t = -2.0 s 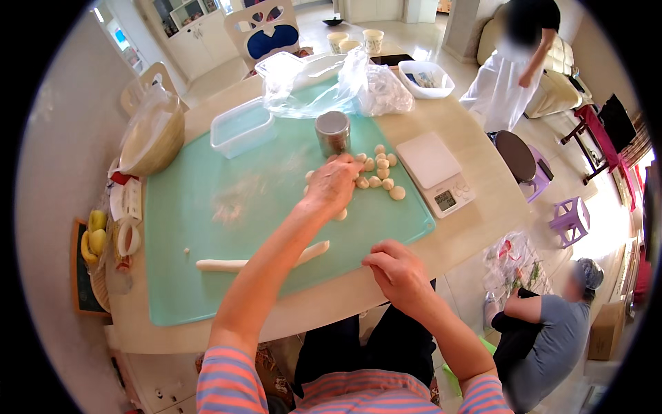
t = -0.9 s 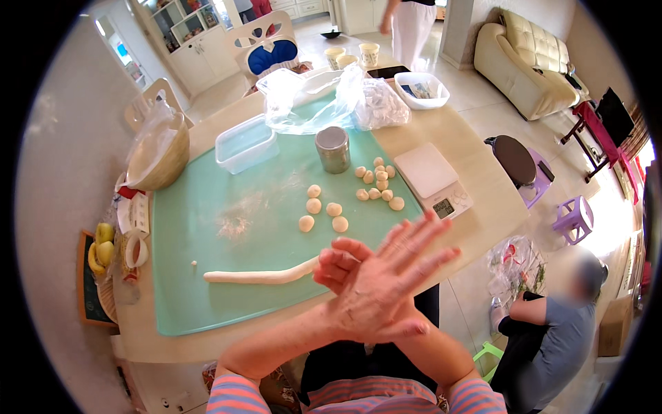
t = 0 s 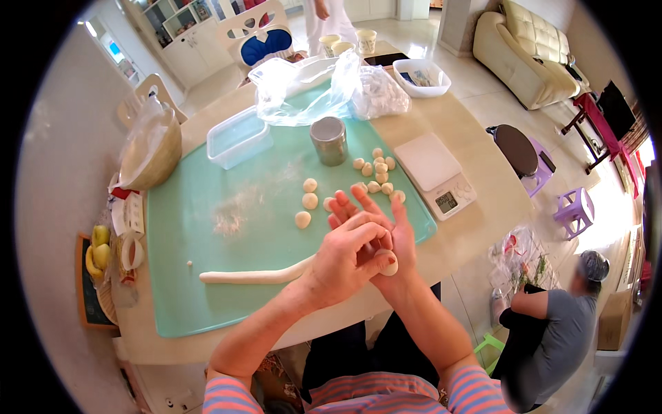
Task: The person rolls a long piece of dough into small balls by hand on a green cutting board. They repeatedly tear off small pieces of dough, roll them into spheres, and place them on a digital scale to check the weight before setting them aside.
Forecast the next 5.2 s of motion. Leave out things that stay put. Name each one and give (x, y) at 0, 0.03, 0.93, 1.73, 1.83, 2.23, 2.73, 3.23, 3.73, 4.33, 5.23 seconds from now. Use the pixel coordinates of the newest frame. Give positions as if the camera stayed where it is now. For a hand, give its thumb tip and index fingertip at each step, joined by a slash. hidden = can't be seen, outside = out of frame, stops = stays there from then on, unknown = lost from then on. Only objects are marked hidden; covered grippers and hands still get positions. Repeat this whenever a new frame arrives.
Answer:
dough ball: (387, 263) (387, 261) (313, 175) stops
dough ball: (361, 187) (361, 187) (357, 186) hidden hidden hidden (396, 259) (366, 224) (342, 196) stops
dough ball: (373, 186) (373, 186) (373, 186) (373, 186) (373, 186) (373, 186) (373, 186) (378, 188) hidden hidden (378, 226)
left hand: (386, 254)/(385, 241) (384, 251)/(382, 240) (362, 196)/(364, 179) (461, 316)/(479, 236) (464, 335)/(491, 245) (439, 357)/(479, 252) (390, 263)/(392, 239) (378, 201)/(380, 183) (470, 281)/(465, 209) (449, 378)/(496, 307) (379, 231)/(376, 214)
right hand: (401, 194)/(358, 187) (402, 189)/(361, 183) (408, 205)/(408, 190) (438, 219)/(377, 197) (435, 231)/(375, 240) (425, 241)/(391, 284) (432, 200)/(390, 188) (454, 209)/(434, 197) (463, 223)/(421, 174) (439, 253)/(363, 245) (453, 201)/(422, 186)

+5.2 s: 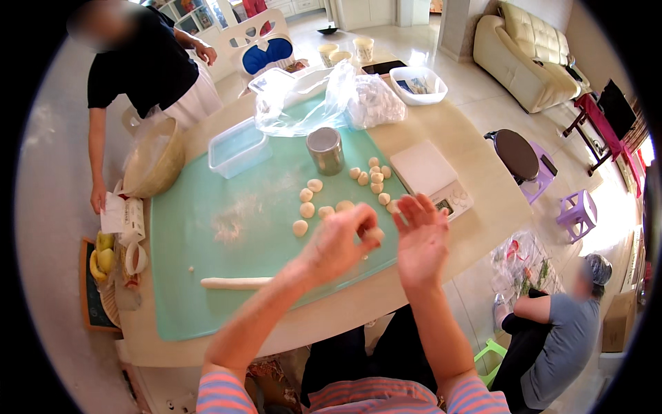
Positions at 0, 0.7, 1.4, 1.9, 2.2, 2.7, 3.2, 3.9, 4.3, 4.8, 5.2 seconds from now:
long dough rope: (263, 283) (263, 283) (263, 283) (263, 283) (263, 283) (263, 283) (263, 283) (263, 283) (263, 283) (255, 285) (236, 292)
dough ball: (373, 235) (347, 219) stops
dough ball: (355, 173) (391, 251) (394, 256) (396, 259) (397, 262) hidden hidden hidden hidden (385, 209) (385, 209)
small dough ball: (363, 178) (363, 178) (363, 178) (363, 178) (360, 176) (357, 174) hidden hidden (364, 206) stops
left hand: (374, 240)/(371, 223) (403, 259)/(415, 223) (448, 346)/(474, 248) (437, 344)/(473, 260) (373, 204)/(381, 186) (357, 178)/(357, 163) (324, 168)/(334, 164) (423, 240)/(419, 179) (319, 206)/(311, 177) (313, 272)/(310, 258) (308, 271)/(302, 260)
right hand: (447, 209)/(417, 195) (409, 209)/(379, 200) (437, 241)/(365, 249) (429, 243)/(379, 257) (423, 200)/(374, 193) (393, 168)/(380, 169) (362, 149)/(356, 149) (414, 191)/(368, 158) (386, 184)/(366, 181) (371, 263)/(369, 253) (299, 268)/(298, 254)

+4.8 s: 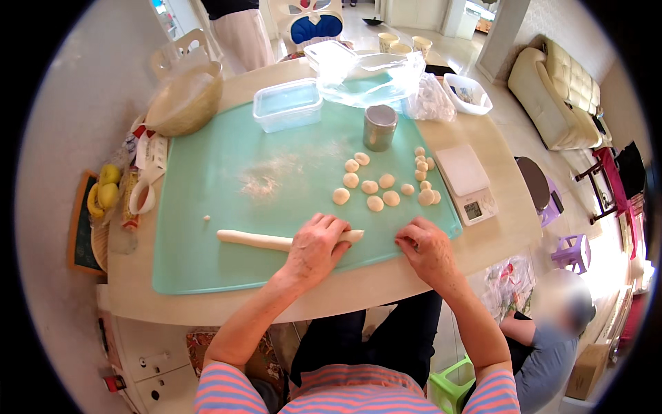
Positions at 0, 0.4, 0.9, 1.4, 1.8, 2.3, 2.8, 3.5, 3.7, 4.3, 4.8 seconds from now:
long dough rope: (289, 244) (273, 247) (269, 249) (270, 245) (272, 244) (273, 241) (265, 239) (287, 237) stops
small torn dough piece: hidden hidden hidden hidden hidden (344, 243) (449, 184) (469, 171) stops
left hand: (344, 243)/(345, 229) (345, 240)/(342, 228) (349, 256)/(359, 249) (348, 243)/(353, 256) (344, 241)/(356, 251) (339, 242)/(348, 252) (322, 220)/(323, 240) (322, 220)/(328, 233) (320, 222)/(324, 234) (323, 226)/(325, 234) (324, 227)/(328, 235)
right hand: (400, 246)/(401, 235) (340, 235)/(343, 220) (352, 255)/(341, 240) (349, 254)/(344, 237) (346, 253)/(343, 236) (343, 253)/(339, 237) (444, 191)/(446, 186) (420, 259)/(424, 256) stops

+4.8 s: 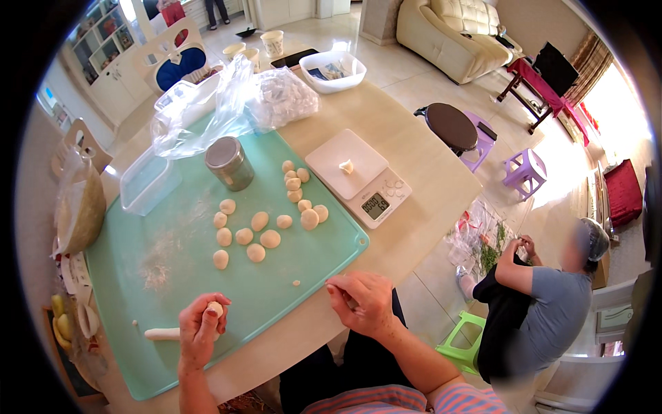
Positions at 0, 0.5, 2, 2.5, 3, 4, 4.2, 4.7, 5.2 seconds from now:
left hand: (213, 304)/(227, 305) (213, 305)/(226, 306) (217, 307)/(229, 305) (218, 307)/(230, 305) (224, 305)/(234, 300) (229, 322)/(226, 277) (229, 322)/(223, 277) (233, 321)/(251, 322) (226, 320)/(242, 330)
right hand: (332, 287)/(333, 283) (332, 286)/(334, 284) (335, 282)/(335, 281) (337, 283)/(335, 279) (371, 194)/(372, 181) (253, 323)/(232, 298) (240, 328)/(221, 308) (237, 329)/(226, 319) (238, 332)/(228, 317)

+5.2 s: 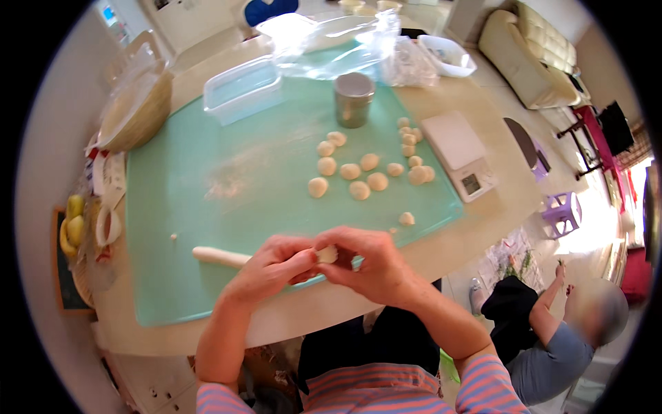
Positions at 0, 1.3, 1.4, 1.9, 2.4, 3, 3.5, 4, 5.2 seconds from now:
small torn dough piece: (327, 254) (462, 137) stops
small torn dough piece: hidden hidden hidden hidden hidden hidden (332, 264) (331, 263) (453, 136)
left hand: (313, 251)/(325, 266) (302, 231)/(318, 247) (302, 231)/(318, 248) (300, 232)/(315, 249) (291, 233)/(318, 221) (322, 258)/(332, 253) (324, 263)/(336, 261) (321, 258)/(337, 261) (309, 246)/(316, 252)
right hand: (322, 267)/(317, 248) (504, 147)/(505, 134) (504, 147)/(504, 135) (486, 143)/(486, 128) (340, 271)/(338, 230) (324, 268)/(323, 250) (325, 273)/(321, 255) (325, 273)/(319, 253) (454, 138)/(456, 130)

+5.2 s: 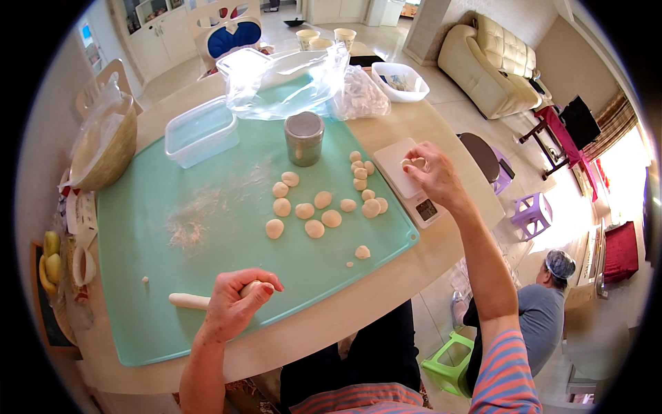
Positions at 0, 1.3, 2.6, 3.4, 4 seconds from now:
long dough rope: (215, 303) (218, 302) (221, 307) (224, 315) (224, 310)
small torn dough piece: (420, 162) (388, 244) stops
small torn dough piece: (407, 164) (392, 233) stops
left hand: (271, 285)/(278, 290) (268, 284)/(277, 294) (245, 275)/(279, 272) (256, 269)/(285, 263) (292, 278)/(290, 266)
right hand: (408, 165)/(411, 157) (396, 245)/(396, 235) (424, 251)/(418, 234) (394, 270)/(393, 249) (371, 260)/(369, 241)

